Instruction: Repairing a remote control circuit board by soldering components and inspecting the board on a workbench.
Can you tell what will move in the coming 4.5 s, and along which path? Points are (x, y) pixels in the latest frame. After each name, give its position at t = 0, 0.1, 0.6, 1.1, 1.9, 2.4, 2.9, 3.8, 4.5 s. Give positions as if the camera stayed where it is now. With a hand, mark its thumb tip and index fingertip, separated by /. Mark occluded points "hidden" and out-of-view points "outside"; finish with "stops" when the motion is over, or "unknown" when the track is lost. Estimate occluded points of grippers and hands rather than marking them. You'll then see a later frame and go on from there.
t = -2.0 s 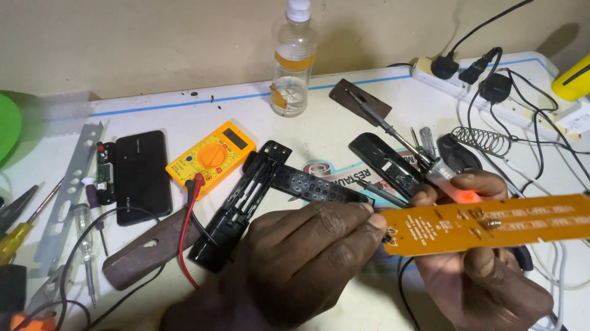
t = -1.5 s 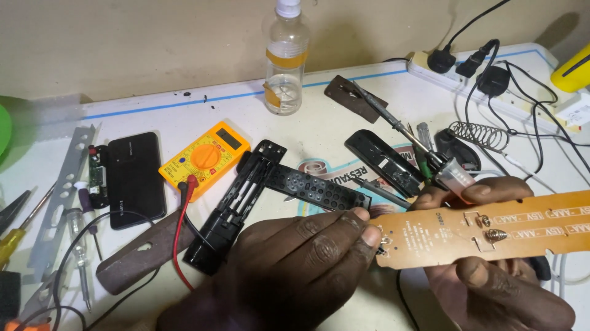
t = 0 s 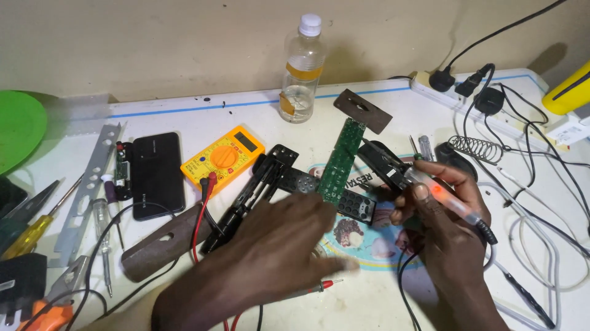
soldering iron with translucent handle: (426, 185) (427, 185) (395, 192) (386, 191) (413, 187) stops
small spool of solder wire: hidden hidden (344, 236) (306, 207) stops
left hand: (349, 256)/(323, 230) (339, 294)/(335, 242) (350, 228)/(354, 220) (320, 216)/(322, 217) (310, 208)/(310, 197) (308, 204)/(313, 191) (308, 203)/(311, 195) (312, 204)/(314, 190) (303, 206)/(312, 199)
right hand: (416, 190)/(417, 171) (419, 189)/(419, 172) (368, 219)/(382, 189) (376, 208)/(378, 186) (418, 179)/(420, 182) stops

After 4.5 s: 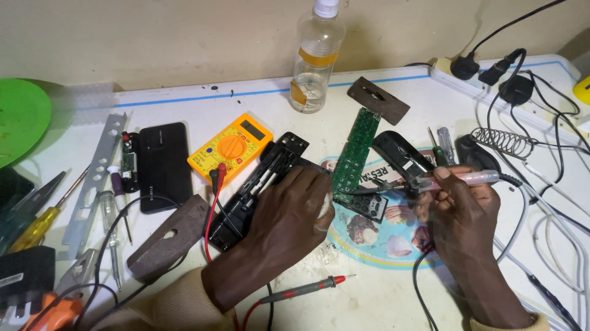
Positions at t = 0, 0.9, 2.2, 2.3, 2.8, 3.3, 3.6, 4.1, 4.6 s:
long green and orange circuit board: (356, 154) (359, 153) (395, 188) (396, 188) (387, 190) (362, 182) (359, 177) (350, 178) (348, 179)
soldering iron with translucent handle: (433, 182) (447, 174) (491, 165) (491, 165) (436, 177) (406, 188) (413, 185) (409, 195) (404, 194)
small spool of solder wire: (324, 204) hidden (303, 210) stops
left hand: (315, 201)/(325, 194) (331, 211)/(347, 190) (333, 145)/(346, 137) (331, 146)/(347, 137) (327, 153)/(337, 143) (317, 142)/(325, 143) (313, 152)/(311, 135) (307, 155)/(309, 147) (305, 158)/(308, 149)
right hand: (438, 172)/(443, 178) (463, 166)/(453, 168) (448, 192)/(491, 160) (448, 192)/(493, 164) (409, 216)/(427, 177) (386, 217)/(391, 194) (403, 213)/(398, 188) (418, 200)/(420, 197) (411, 198)/(412, 195)

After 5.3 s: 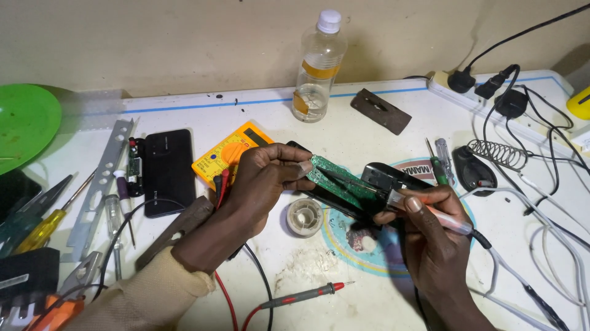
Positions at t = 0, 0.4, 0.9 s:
long green and orange circuit board: (350, 188) (351, 188) (364, 188)
soldering iron with translucent handle: (404, 202) (403, 202) (430, 180)
right hand: (412, 203)/(415, 208) (411, 203)/(413, 206) (419, 195)/(416, 173)

